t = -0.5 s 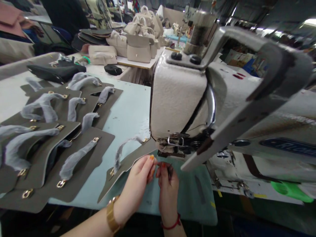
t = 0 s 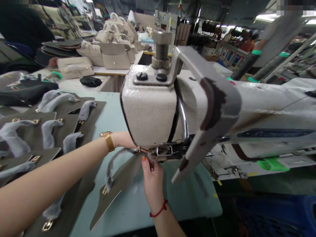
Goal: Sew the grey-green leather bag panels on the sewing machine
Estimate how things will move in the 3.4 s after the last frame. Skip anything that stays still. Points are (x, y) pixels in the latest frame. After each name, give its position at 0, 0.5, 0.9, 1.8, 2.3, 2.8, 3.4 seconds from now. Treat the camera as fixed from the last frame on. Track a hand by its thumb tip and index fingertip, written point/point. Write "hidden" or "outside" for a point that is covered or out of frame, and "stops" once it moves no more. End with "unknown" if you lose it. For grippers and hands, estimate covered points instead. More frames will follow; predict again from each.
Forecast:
grey-green leather panel with wrapped handle: (123, 176) (138, 198) (154, 197) (152, 205) (149, 194) (148, 182) (146, 171)
small dark thread snips: (151, 164) (159, 166) (165, 165) (169, 200) (168, 189) (166, 176) (164, 167)
right hand: (144, 158)/(140, 167) (151, 163)/(148, 172) (156, 167)/(157, 175) (157, 193)/(156, 206) (155, 183)/(153, 193) (154, 172)/(153, 181) (153, 162)/(150, 164)

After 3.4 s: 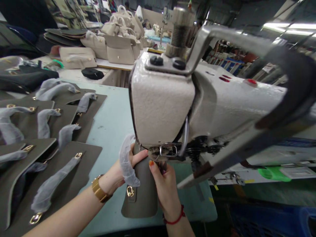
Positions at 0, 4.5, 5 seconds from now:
grey-green leather panel with wrapped handle: (143, 170) (134, 149) (135, 156)
small dark thread snips: (162, 167) (154, 166) (156, 169)
right hand: (151, 161)/(148, 163) (145, 157)/(142, 176) (145, 161)/(147, 178)

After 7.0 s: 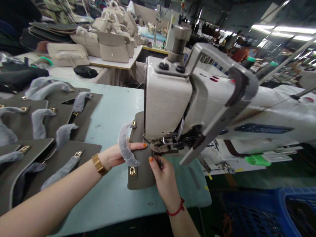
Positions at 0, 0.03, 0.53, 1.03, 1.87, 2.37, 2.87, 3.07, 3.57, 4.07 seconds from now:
grey-green leather panel with wrapped handle: (141, 150) (141, 150) (145, 161) (146, 158) (146, 157) (143, 151) (136, 143) (138, 146) stops
small dark thread snips: (159, 162) (159, 162) (169, 159) (171, 156) (173, 156) (165, 161) (162, 162) (163, 169) (168, 174) (163, 168)
left hand: (145, 145)/(148, 143) (145, 145)/(148, 143) (149, 150)/(149, 149) (152, 150)/(148, 141) (153, 150)/(151, 143) (148, 145)/(148, 134) (139, 138)/(141, 135) (133, 162)/(141, 162) (148, 162)/(145, 175) unknown
right hand: (151, 159)/(148, 164) (151, 159)/(147, 163) (159, 157)/(159, 167) (162, 153)/(166, 166) (163, 154)/(165, 165) (155, 156)/(156, 167) (153, 157)/(151, 168) (153, 160)/(150, 179) (156, 170)/(152, 179) (153, 161)/(150, 174)

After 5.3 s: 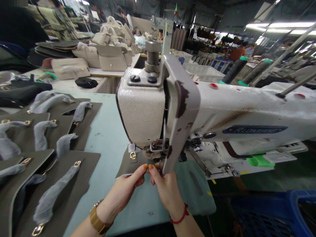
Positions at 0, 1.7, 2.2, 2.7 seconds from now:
grey-green leather panel with wrapped handle: (134, 150) (123, 158) (124, 157) (103, 166)
small dark thread snips: (160, 170) (165, 172) (152, 165) (158, 164)
left hand: (146, 166)/(146, 178) (148, 160)/(153, 163) (128, 161)/(133, 148) (138, 171)/(143, 152)
right hand: (151, 165)/(154, 179) (155, 167)/(157, 180) (144, 158)/(145, 174) (148, 160)/(144, 165)

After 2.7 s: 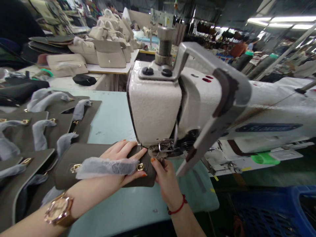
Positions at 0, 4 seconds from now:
grey-green leather panel with wrapped handle: (106, 166) (114, 156)
small dark thread snips: (162, 163) (157, 185)
left hand: (142, 170)/(146, 151) (148, 151)/(141, 164)
right hand: (152, 159)/(148, 165) (150, 179)/(145, 192)

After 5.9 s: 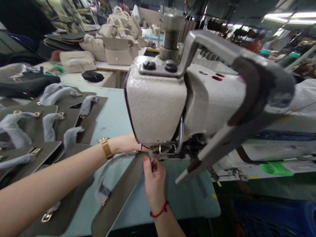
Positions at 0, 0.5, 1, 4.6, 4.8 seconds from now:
grey-green leather panel with wrapped handle: (123, 186) (145, 197) (148, 192) (122, 141) (122, 141)
grey-green leather panel with wrapped handle: (67, 194) (67, 194) (67, 194) outside (108, 191)
small dark thread snips: (154, 165) (162, 165) (164, 167) outside (158, 215)
right hand: (147, 158)/(148, 173) (153, 161)/(150, 169) (154, 164)/(161, 176) outside (144, 206)/(145, 220)

